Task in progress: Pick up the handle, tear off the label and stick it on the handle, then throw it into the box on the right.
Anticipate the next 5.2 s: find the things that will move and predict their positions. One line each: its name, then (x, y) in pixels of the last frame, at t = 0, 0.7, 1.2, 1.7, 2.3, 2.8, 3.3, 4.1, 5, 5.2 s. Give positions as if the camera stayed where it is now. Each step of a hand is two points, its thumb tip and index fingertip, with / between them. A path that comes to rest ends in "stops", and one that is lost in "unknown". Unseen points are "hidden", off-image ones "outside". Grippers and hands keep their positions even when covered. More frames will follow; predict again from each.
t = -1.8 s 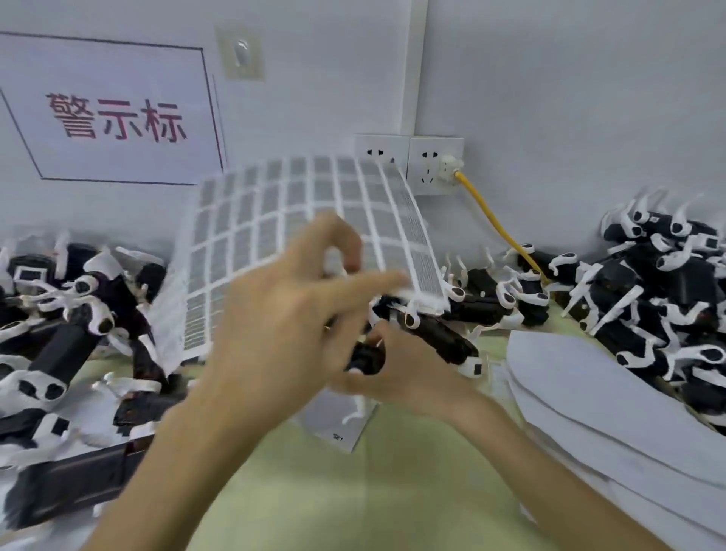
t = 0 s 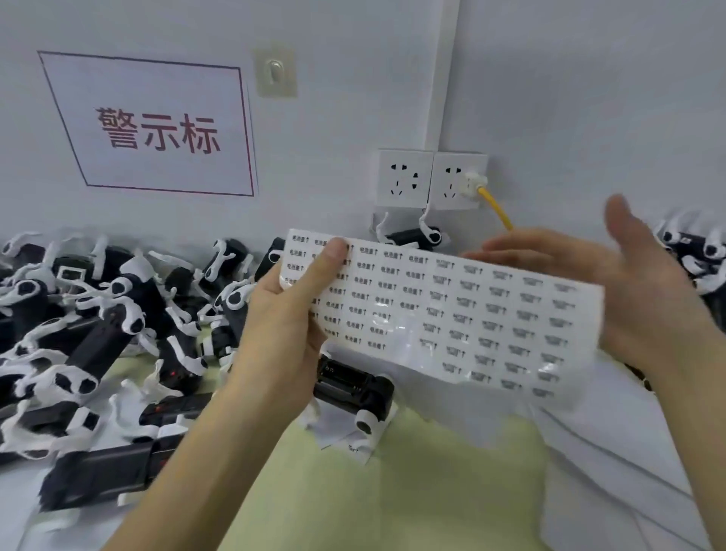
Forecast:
white sheet of small printed labels: (437, 318) (467, 278) (498, 394) (424, 414) (418, 380) (424, 386) (416, 384) (426, 406) (426, 463) (426, 463)
left hand: (341, 248)/(347, 251) (333, 256)/(307, 241) (334, 230)/(419, 292) (427, 368)/(451, 355) (416, 325)/(435, 321) (425, 333)/(454, 325) (420, 338)/(440, 325) (427, 358)/(425, 300) (406, 298)/(421, 298) (400, 297)/(426, 286)
right hand: (624, 194)/(495, 248) (554, 207)/(567, 181) (603, 244)/(578, 215) (470, 288)/(471, 274) (416, 309)/(413, 287) (437, 300)/(430, 304) (443, 289)/(436, 284) (439, 288)/(434, 257) (417, 294)/(414, 288) (419, 288)/(425, 290)

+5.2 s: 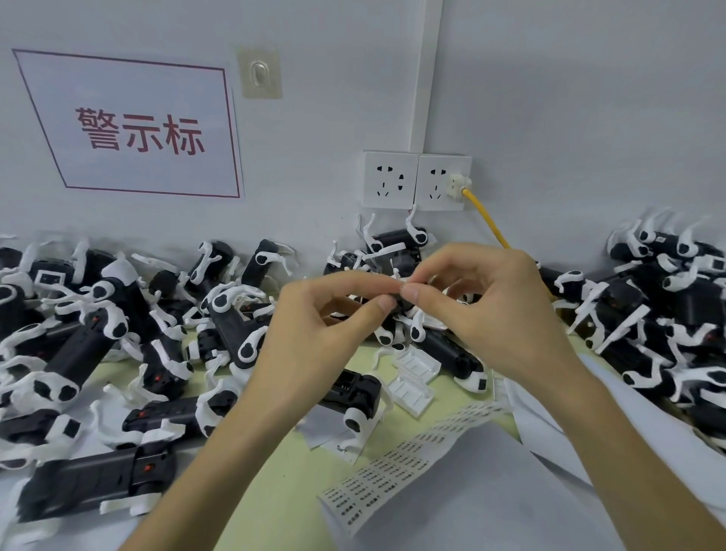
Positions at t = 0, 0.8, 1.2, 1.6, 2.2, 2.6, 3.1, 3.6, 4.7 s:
black toy body with white legs: (349, 393) (344, 386) (340, 298) (357, 309) (375, 311) (375, 312) (374, 311) (369, 298) (327, 292)
left hand: (385, 297)/(409, 286) (328, 392)/(356, 370) (351, 284)/(352, 288) (376, 321)/(381, 296) (406, 323)/(390, 287) (400, 324)/(388, 288) (405, 328)/(388, 285) (396, 309)/(366, 232) (354, 274)/(355, 238)
right hand: (403, 288)/(409, 290) (407, 283)/(415, 286) (413, 271)/(420, 275) (395, 282)/(395, 294) (393, 283)/(390, 297) (391, 282)/(388, 286) (392, 282)/(391, 295) (390, 270)/(403, 315) (406, 331)/(415, 352)

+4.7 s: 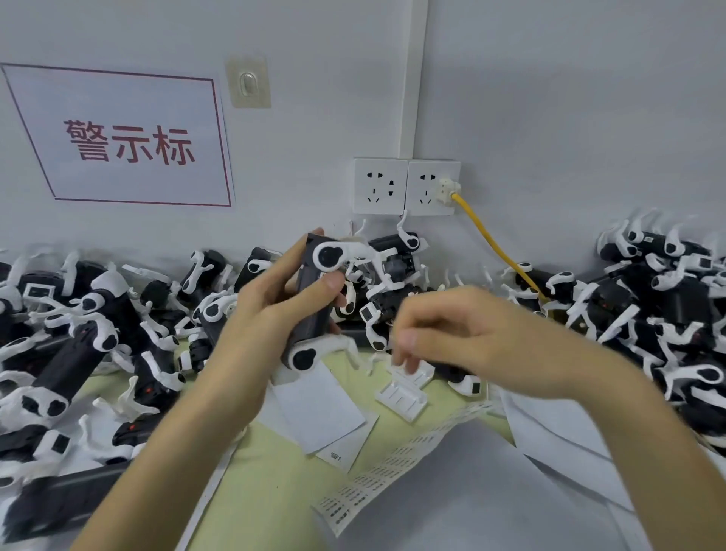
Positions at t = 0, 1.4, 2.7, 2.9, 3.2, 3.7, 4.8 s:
black toy body with white legs: (314, 301) hidden (277, 373) stops

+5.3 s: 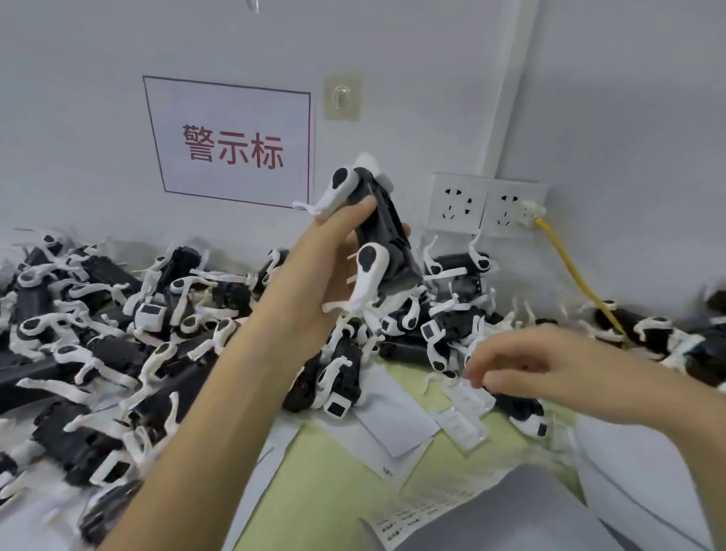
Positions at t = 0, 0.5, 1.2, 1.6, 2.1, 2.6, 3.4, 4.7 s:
white sheet of small printed labels: (442, 506) (513, 504) (481, 487) (465, 421) (500, 392) (479, 377) (456, 363) (474, 359)
black toy body with white legs: hidden (372, 257) (354, 259) (396, 303) (427, 368) (416, 353) (401, 299) (427, 306)

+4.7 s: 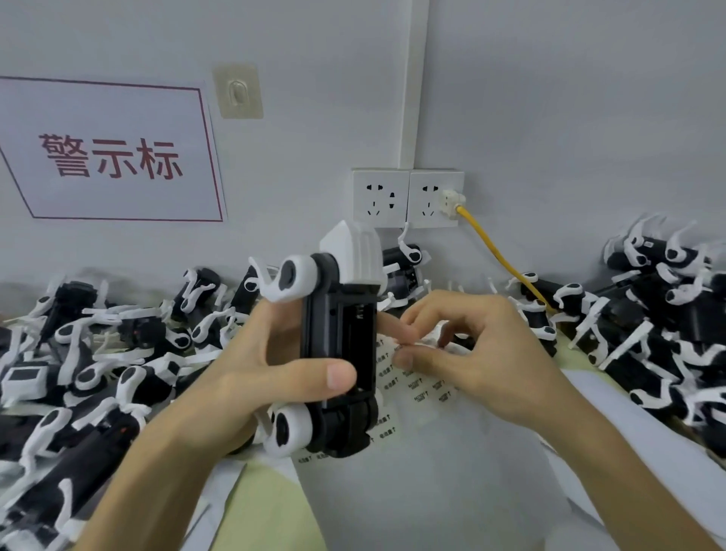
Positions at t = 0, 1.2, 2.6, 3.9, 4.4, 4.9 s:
white sheet of small printed labels: (403, 392) (427, 397) (376, 439) (348, 473) stops
black toy body with white legs: (340, 347) (351, 348) (332, 324) (311, 302) (327, 311) (343, 321)
left hand: (364, 356)/(381, 288) (350, 440)/(349, 312) (324, 305)/(340, 273) (292, 292)/(315, 237) unknown
right hand: (388, 360)/(404, 349) (397, 341)/(408, 331) (389, 380)/(378, 351) (416, 335)/(388, 302) (408, 315)/(398, 320) (414, 310)/(405, 315)

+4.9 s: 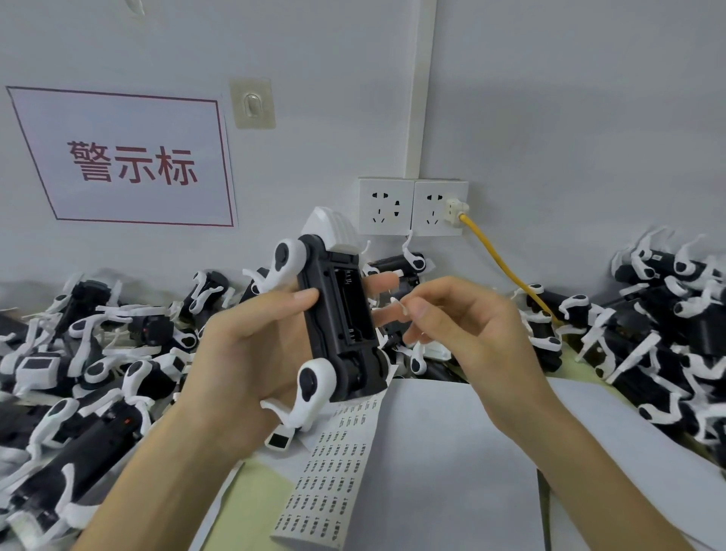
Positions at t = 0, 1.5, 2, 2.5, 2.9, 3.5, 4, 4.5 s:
black toy body with white legs: (340, 312) hidden (311, 267) (358, 253) (415, 285) (368, 307) (378, 316) (377, 318)
right hand: (410, 305)/(402, 311) (399, 310)/(393, 314) (399, 300)/(394, 279) (410, 294)/(449, 236) (465, 267)/(487, 227) (485, 258)/(481, 245) (407, 294)/(402, 303) (407, 295)/(401, 302)

